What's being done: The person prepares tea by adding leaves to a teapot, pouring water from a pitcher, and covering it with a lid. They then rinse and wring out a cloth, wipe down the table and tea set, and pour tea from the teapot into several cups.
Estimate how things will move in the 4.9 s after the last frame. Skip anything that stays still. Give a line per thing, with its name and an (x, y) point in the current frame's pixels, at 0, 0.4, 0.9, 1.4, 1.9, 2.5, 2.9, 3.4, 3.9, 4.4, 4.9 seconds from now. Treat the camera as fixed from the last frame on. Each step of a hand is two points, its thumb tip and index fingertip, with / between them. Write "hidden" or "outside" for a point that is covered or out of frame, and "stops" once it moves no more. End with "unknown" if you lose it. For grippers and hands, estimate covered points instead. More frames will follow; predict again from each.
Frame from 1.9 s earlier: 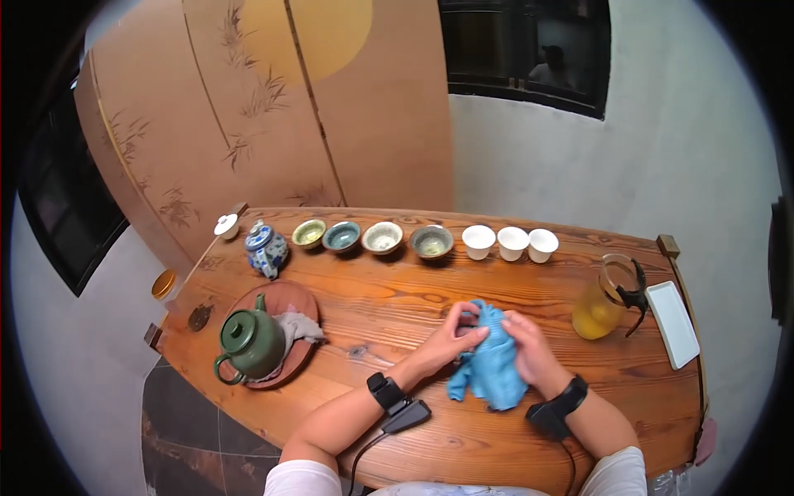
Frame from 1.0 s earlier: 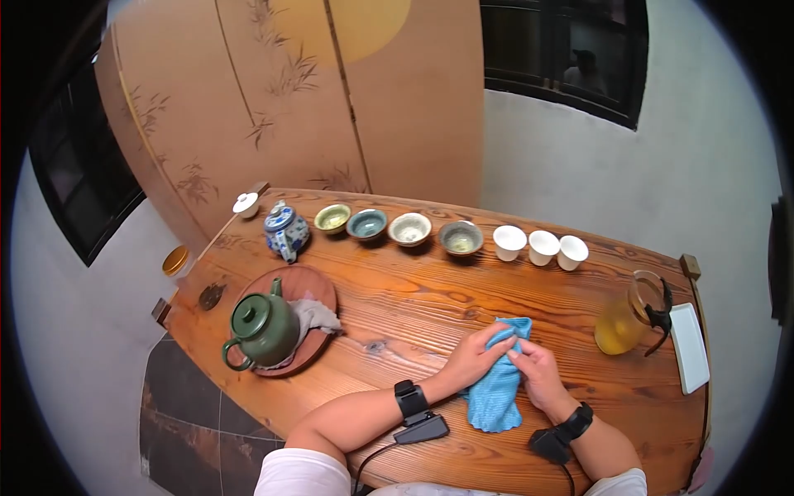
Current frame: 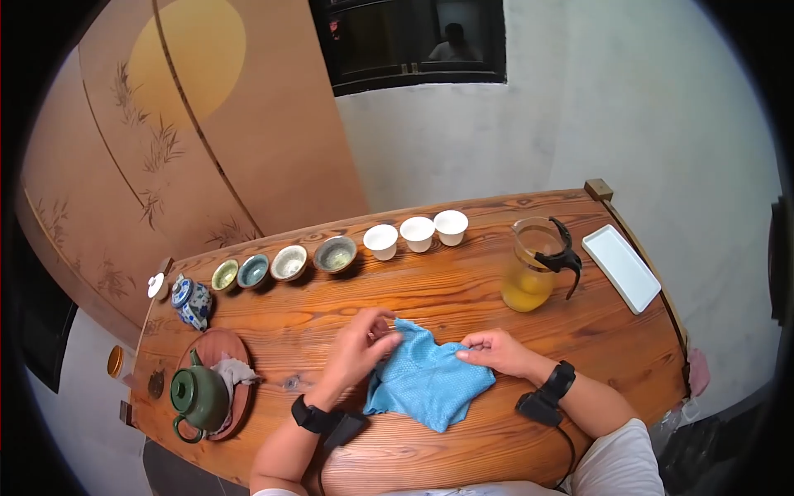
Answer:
blue cloth: (428, 377) (436, 384) (428, 383) (428, 377) (467, 390) (467, 390) (467, 390) (467, 390) (451, 377) (504, 369) (511, 374)
glass pitcher with black handle: (533, 267) (533, 267) (533, 267) (533, 267) (533, 267) (574, 269) (593, 269) stops
small white cup: (450, 227) (450, 227) (450, 227) (450, 227) (450, 227) (450, 227) (450, 227) (459, 226) (464, 220) (575, 210) (625, 227)
left hand: (399, 340)/(391, 318) (447, 251)/(447, 222) (327, 263)/(312, 273) (419, 252)/(411, 221) (507, 312)/(498, 255) (573, 302)/(566, 251) (584, 303)/(575, 250) (452, 251)/(451, 205) (463, 236)/(452, 204) (582, 235)/(571, 190) (605, 224)/(634, 207)
right hand: (459, 355)/(454, 360) (458, 370)/(456, 373) (459, 369)/(459, 372) (463, 354)/(455, 359) (577, 296)/(582, 291) (613, 279)/(613, 277) (632, 283)/(634, 278) (520, 374)/(518, 349) (483, 372)/(484, 357) (525, 352)/(510, 335) (526, 357)/(505, 352)

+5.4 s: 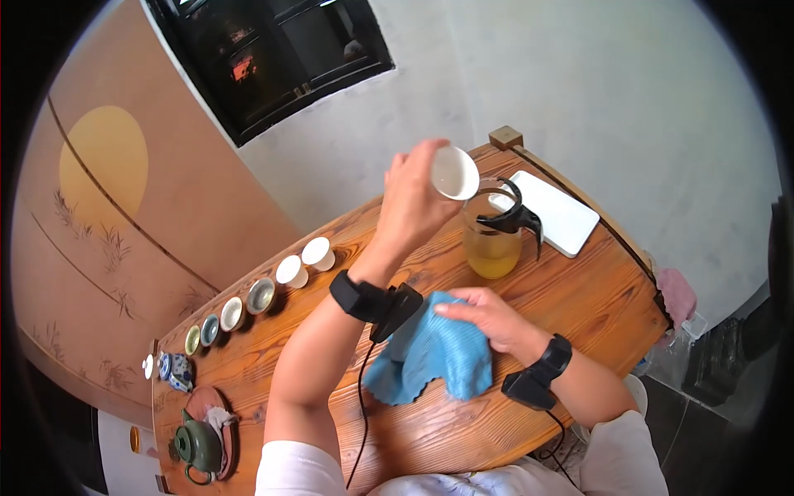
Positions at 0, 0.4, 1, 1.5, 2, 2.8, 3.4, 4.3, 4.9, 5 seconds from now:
blue cloth: (437, 352) (438, 319) (433, 343) (428, 354) (397, 384) (429, 366) (398, 371) (467, 351) (456, 368) (452, 362)
small white cup: (453, 174) (388, 313) (387, 336) (407, 350) (411, 333) (404, 340) (408, 334) (411, 346) (411, 343) (396, 338)
left hand: (452, 199)/(450, 153) (409, 338)/(387, 286) (401, 356)/(387, 310) (419, 374)/(414, 324) (422, 364)/(414, 327) (421, 357)/(394, 316) (431, 365)/(408, 322) (426, 356)/(416, 318) (422, 358)/(414, 317) (416, 358)/(406, 311)
right hand: (439, 308)/(427, 309) (470, 270)/(445, 274) (464, 306)/(470, 304) (449, 316)/(447, 312) (419, 362)/(411, 347) (484, 306)/(491, 279) (422, 373)/(413, 362) (432, 379)/(426, 362) (420, 362)/(416, 351) (424, 358)/(420, 348)

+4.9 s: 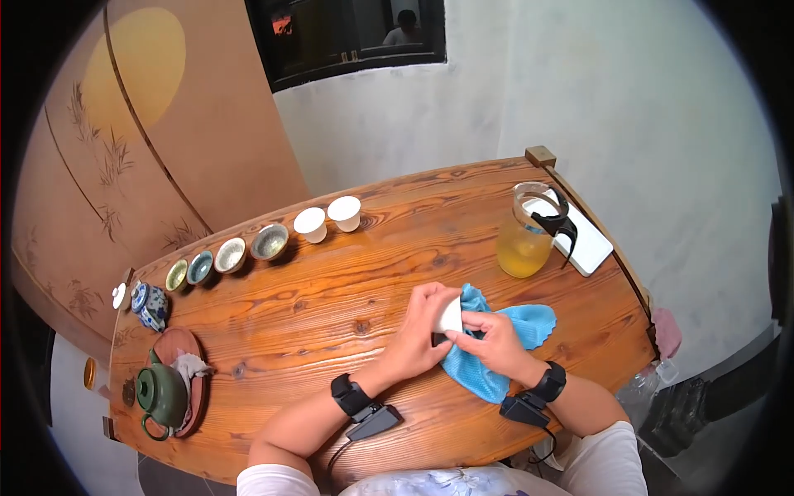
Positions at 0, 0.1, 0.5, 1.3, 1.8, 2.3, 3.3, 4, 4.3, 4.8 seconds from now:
blue cloth: (496, 347) (496, 341) (496, 329) (487, 358) (482, 354) (483, 355) (487, 360) (494, 343) (486, 332) (500, 348)
small white cup: (449, 316) (438, 309) (447, 318) (452, 322) (433, 196) (443, 195) stops
small white cup: (345, 212) (345, 212) (345, 212) (345, 212) (345, 212) (345, 212) (487, 156) (482, 181) (449, 312) (490, 317)
left hand: (451, 336)/(458, 291) (452, 333)/(449, 284) (448, 338)/(456, 296) (450, 337)/(453, 301) (442, 210)/(421, 202) (442, 206)/(426, 180) (480, 179)/(490, 137) (478, 216)/(489, 158) (467, 332)/(458, 271) (468, 346)/(501, 314)
right hand: (449, 339)/(446, 328) (454, 336)/(452, 325) (457, 346)/(439, 321) (452, 334)/(469, 322) (453, 324)/(464, 325) (454, 329)/(461, 322) (452, 336)/(457, 325) (485, 300)/(478, 293) (476, 313)/(481, 297) (474, 324)/(485, 306)

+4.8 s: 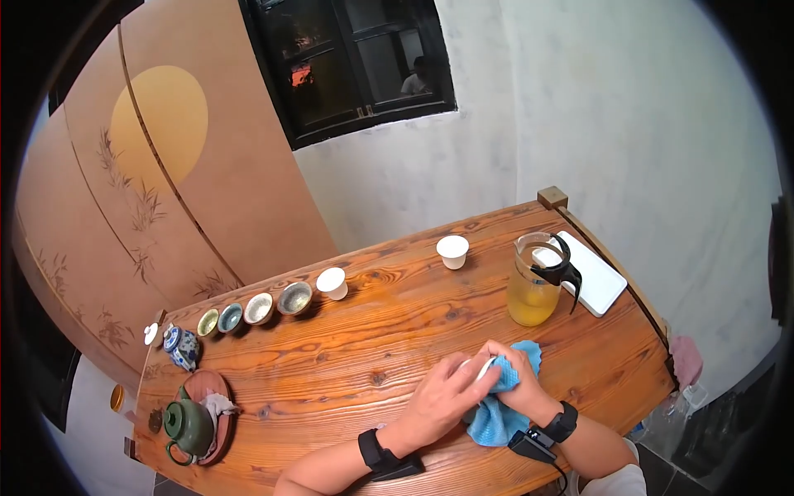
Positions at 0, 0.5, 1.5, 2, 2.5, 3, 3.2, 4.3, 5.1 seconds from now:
blue cloth: (501, 397) (503, 395) (503, 396) (497, 402) (492, 391) (488, 389) (489, 391) (494, 393) (488, 373)
small white cup: (485, 370) (475, 381) (467, 411) (451, 405) (411, 272) (422, 258) stops
small white cup: (333, 283) (333, 283) (333, 283) (333, 283) (333, 283) (333, 283) (333, 283) (524, 231) (448, 350)
left hand: (469, 396)/(496, 367) (462, 376)/(470, 363) (455, 424)/(485, 379) (440, 414)/(473, 380) (420, 287)/(402, 282) (429, 274)/(409, 257) (375, 278)/(358, 249) (509, 238)/(526, 207) (454, 369)/(460, 316)
right hand: (475, 376)/(487, 358) (483, 368)/(488, 360) (476, 385)/(471, 377) (472, 382)/(468, 370) (468, 378)/(469, 357) (465, 382)/(465, 360) (464, 383)/(463, 360) (469, 382)/(464, 360) (496, 345)/(497, 330)

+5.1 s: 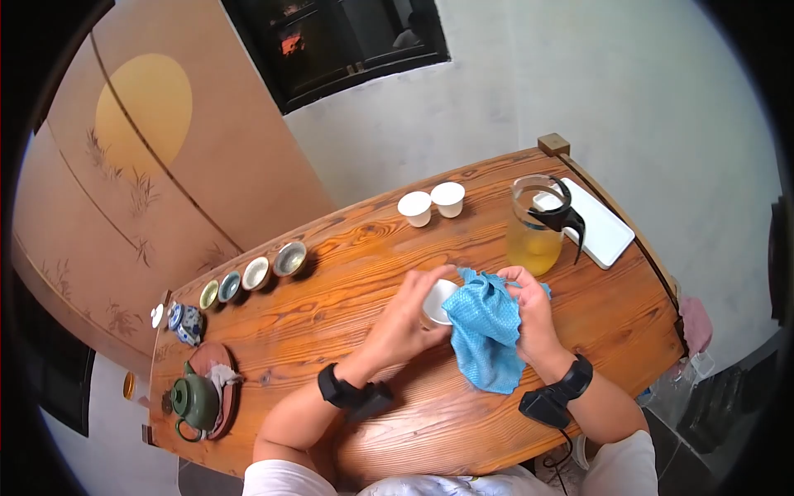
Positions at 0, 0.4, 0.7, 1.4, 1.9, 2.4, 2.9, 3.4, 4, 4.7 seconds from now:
blue cloth: (484, 327) (487, 331) (487, 334) (481, 337) (481, 339) (473, 343) (475, 342) (392, 352) (401, 372) (426, 360)
small white cup: (439, 303) (438, 316) (442, 291) (448, 244) (468, 225) stops
gray glazed tea bowl: (290, 259) (290, 259) (290, 259) (290, 259) (290, 259) (293, 255) (296, 256) (293, 275) (299, 275) (484, 167)
left hand: (449, 323)/(452, 264) (449, 346)/(461, 304) (450, 341)/(471, 300) (456, 261)/(435, 248) (474, 246)/(456, 225) (305, 268)/(283, 237) (306, 277)/(291, 241) (311, 307)/(291, 256) (293, 278)/(291, 278) (455, 159)/(452, 144)
right hand: (492, 297)/(493, 279) (452, 358)/(450, 319) (460, 342)/(457, 319) (451, 349)/(453, 335) (451, 354)/(450, 338) (454, 351)/(450, 341) (451, 348)/(450, 340) (396, 317)/(383, 311) (416, 376)/(406, 361) (441, 369)/(432, 355)

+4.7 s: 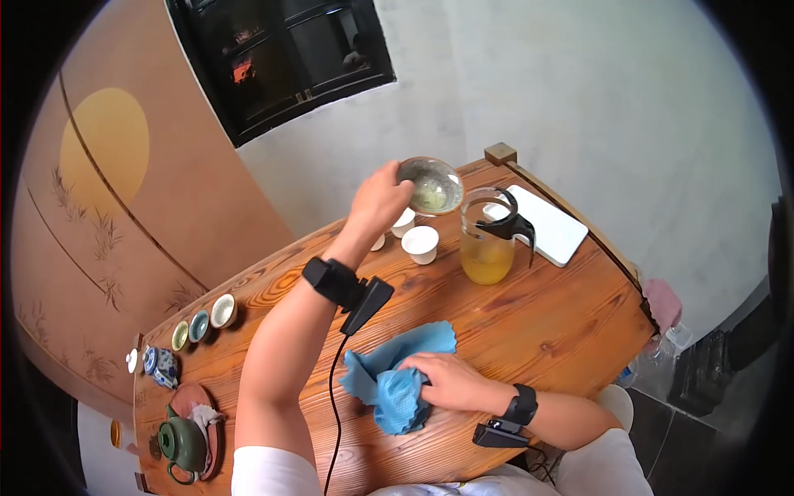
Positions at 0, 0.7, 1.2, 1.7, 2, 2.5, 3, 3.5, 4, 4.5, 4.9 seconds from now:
blue cloth: (397, 377) (397, 381) (406, 380) (409, 381) (409, 390) (433, 436) (415, 406) (413, 400) (412, 405) (416, 413) (428, 389)
gray glazed tea bowl: (429, 187) (413, 217) (392, 351) (379, 364) (386, 373) (373, 339) (382, 272) (382, 266) stops
cream glazed tea bowl: (223, 311) (223, 311) (223, 311) (223, 311) (223, 311) (223, 311) (223, 311) (223, 311) (225, 311) (245, 292) (402, 188)
left hand: (401, 183)/(398, 168) (386, 218)/(376, 203) (386, 361)/(381, 349) (369, 373)/(363, 355) (373, 375)/(369, 357) (358, 337)/(359, 325) (369, 279)/(367, 274) (360, 269)/(357, 271) (217, 317)/(222, 329) (236, 301)/(244, 298) (378, 192)/(383, 188)
right hand: (412, 384)/(402, 372) (414, 367)/(414, 345) (413, 388)/(393, 356) (407, 400)/(387, 379) (405, 405)/(394, 402) (402, 453)/(398, 443) (407, 401)/(380, 380) (408, 391)/(392, 364) (404, 386)/(404, 363) (413, 386)/(408, 370) (413, 358)/(435, 360)

